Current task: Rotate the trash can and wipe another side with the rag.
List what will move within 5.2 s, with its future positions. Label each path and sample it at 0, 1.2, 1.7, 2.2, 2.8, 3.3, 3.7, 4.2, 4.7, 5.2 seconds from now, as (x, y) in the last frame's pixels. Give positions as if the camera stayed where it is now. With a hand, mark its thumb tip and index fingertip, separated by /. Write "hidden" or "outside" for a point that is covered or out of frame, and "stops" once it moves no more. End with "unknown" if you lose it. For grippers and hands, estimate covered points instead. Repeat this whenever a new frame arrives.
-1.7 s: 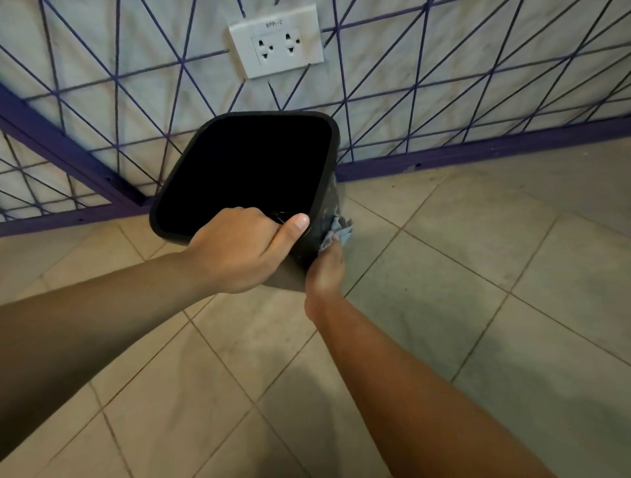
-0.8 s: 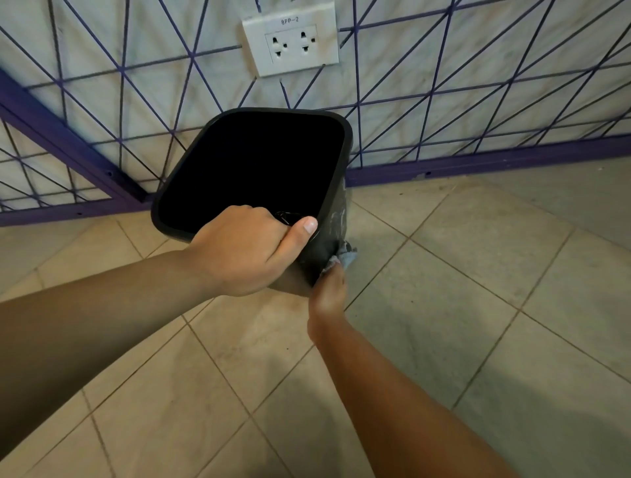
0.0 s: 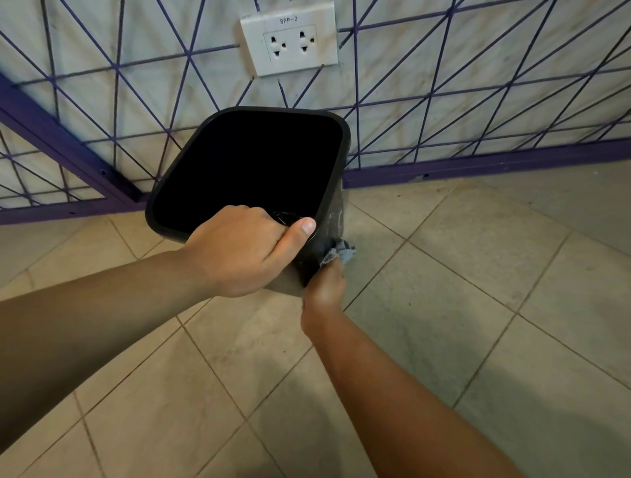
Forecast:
black plastic trash can: (262, 186) (262, 176) (264, 175) (263, 176) (264, 174) (264, 174) (261, 175) (257, 173) (258, 171) (252, 179)
gray-blue rag: (338, 253) (334, 244) (335, 241) (329, 252) (327, 255) (323, 255) (330, 254) (328, 242) (334, 254) (377, 246)
left hand: (310, 221)/(263, 265) (317, 204)/(269, 251) (317, 202)/(270, 249) (316, 203)/(268, 249) (310, 201)/(269, 245) (311, 200)/(270, 244) (311, 199)/(266, 240) (310, 199)/(275, 244) (311, 196)/(268, 238) (295, 222)/(258, 250)
right hand: (337, 253)/(322, 252) (325, 235)/(324, 249) (331, 233)/(324, 242) (323, 243)/(313, 251) (320, 249)/(302, 260) (315, 248)/(302, 256) (331, 247)/(317, 253) (315, 234)/(325, 247) (327, 245)/(327, 256) (375, 246)/(355, 255)

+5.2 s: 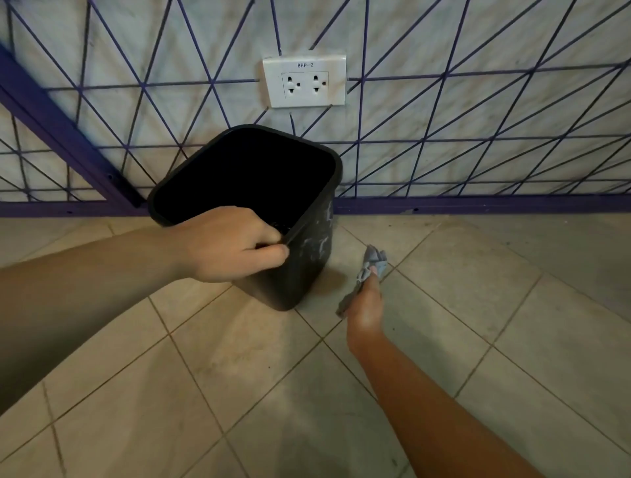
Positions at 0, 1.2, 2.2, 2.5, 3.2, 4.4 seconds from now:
gray-blue rag: (367, 271) (326, 267) (326, 270) (319, 276) (330, 270) (334, 263)
left hand: (296, 243)/(259, 265) (313, 261)/(295, 271) (317, 253)/(293, 268) (315, 248)/(296, 263) (315, 245)/(297, 259) (313, 238)/(290, 262)
right hand: (365, 271)/(346, 278) (327, 248)/(323, 253) (321, 262)/(324, 258) (314, 267)/(321, 262) (324, 262)/(327, 260) (328, 253)/(322, 251)

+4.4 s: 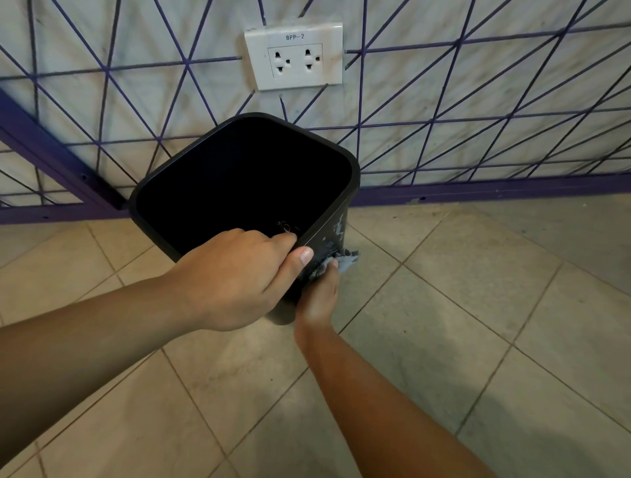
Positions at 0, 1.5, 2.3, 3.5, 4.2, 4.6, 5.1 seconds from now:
gray-blue rag: (336, 263) (327, 246) (333, 241) (345, 190) (344, 188) (337, 215) (351, 187)
left hand: (314, 245)/(288, 274) (311, 226)/(290, 269) (316, 223)/(299, 264) (319, 213)/(303, 250) (318, 223)/(293, 251) (318, 232)/(290, 252) (319, 219)/(301, 250)
right hand: (330, 254)/(322, 250) (316, 235)/(332, 244) (317, 222)/(324, 229) (343, 184)/(338, 181) (333, 181)/(333, 180) (317, 206)/(329, 198) (342, 183)/(339, 180)

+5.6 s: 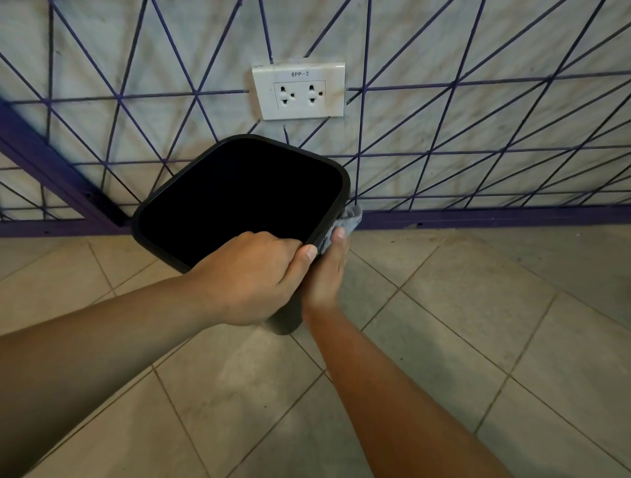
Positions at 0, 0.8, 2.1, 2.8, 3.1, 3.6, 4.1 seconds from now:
gray-blue rag: (343, 223) (341, 228) (339, 238) (342, 228) (341, 229) (329, 248) (346, 216)
left hand: (317, 243)/(303, 275) (316, 246)/(304, 277) (316, 245)/(300, 274) (314, 246)/(297, 278) (314, 245)/(300, 276) (312, 243)/(301, 279) (315, 246)/(291, 278)
right hand: (336, 224)/(340, 212) (318, 229)/(326, 222) (330, 236)/(325, 230) (322, 230)/(325, 226) (326, 224)/(320, 224) (295, 260)/(301, 239) (331, 224)/(322, 218)

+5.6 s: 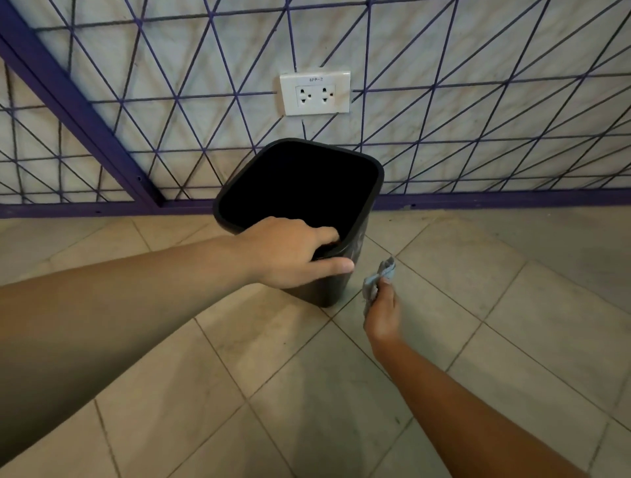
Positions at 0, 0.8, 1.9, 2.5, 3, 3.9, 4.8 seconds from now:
black plastic trash can: (306, 209) (284, 193) (283, 189) (281, 187) (283, 186) (282, 182) (280, 180)
gray-blue rag: (378, 278) (324, 255) (322, 256) (324, 253) (330, 255) (328, 244) (334, 217)
left hand: (351, 263)/(339, 236) (331, 222)/(295, 246) (327, 208)/(296, 242) (327, 207)/(296, 240) (328, 210)/(297, 239) (322, 199)/(295, 232) (324, 197)/(304, 229)
right hand: (382, 284)/(369, 282) (325, 245)/(315, 253) (322, 244)/(315, 245) (316, 235)/(312, 245) (328, 248)/(317, 249) (325, 239)/(313, 239) (331, 211)/(321, 216)

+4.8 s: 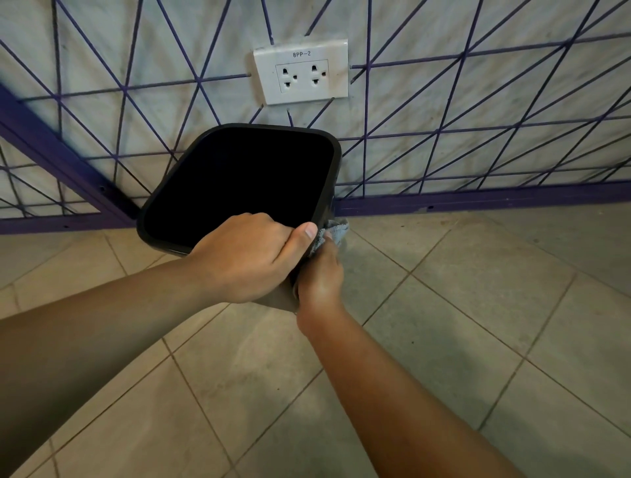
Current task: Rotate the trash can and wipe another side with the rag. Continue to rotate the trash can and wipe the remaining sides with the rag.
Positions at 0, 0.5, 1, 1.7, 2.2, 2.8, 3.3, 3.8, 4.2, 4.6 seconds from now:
right hand: (327, 231)/(318, 228) (320, 218)/(317, 223) (319, 235)/(314, 228) (317, 220)/(315, 219) (317, 222)/(323, 226) (317, 225)/(318, 221) (319, 222)/(320, 217) (305, 224)/(312, 220) (311, 226)/(320, 224) (322, 227)/(323, 220)

